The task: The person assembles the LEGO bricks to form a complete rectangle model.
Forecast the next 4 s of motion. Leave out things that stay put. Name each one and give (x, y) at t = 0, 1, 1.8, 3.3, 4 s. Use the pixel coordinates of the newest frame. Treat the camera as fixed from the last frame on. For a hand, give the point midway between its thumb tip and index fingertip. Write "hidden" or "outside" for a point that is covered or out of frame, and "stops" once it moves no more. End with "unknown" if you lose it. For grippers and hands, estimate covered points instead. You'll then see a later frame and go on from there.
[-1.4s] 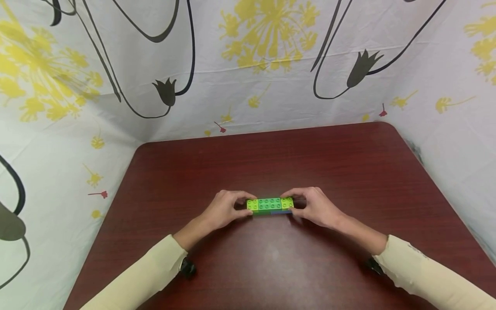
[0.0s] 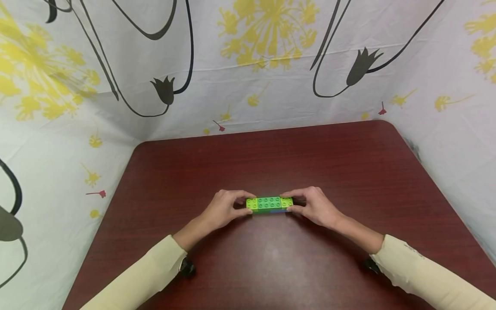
green and blue LEGO brick assembly: (269, 205) (270, 204) (269, 204) (266, 186) (266, 185)
left hand: (259, 205) (260, 205) (255, 202) (251, 184) (252, 182)
right hand: (288, 203) (287, 204) (292, 202) (290, 181) (289, 179)

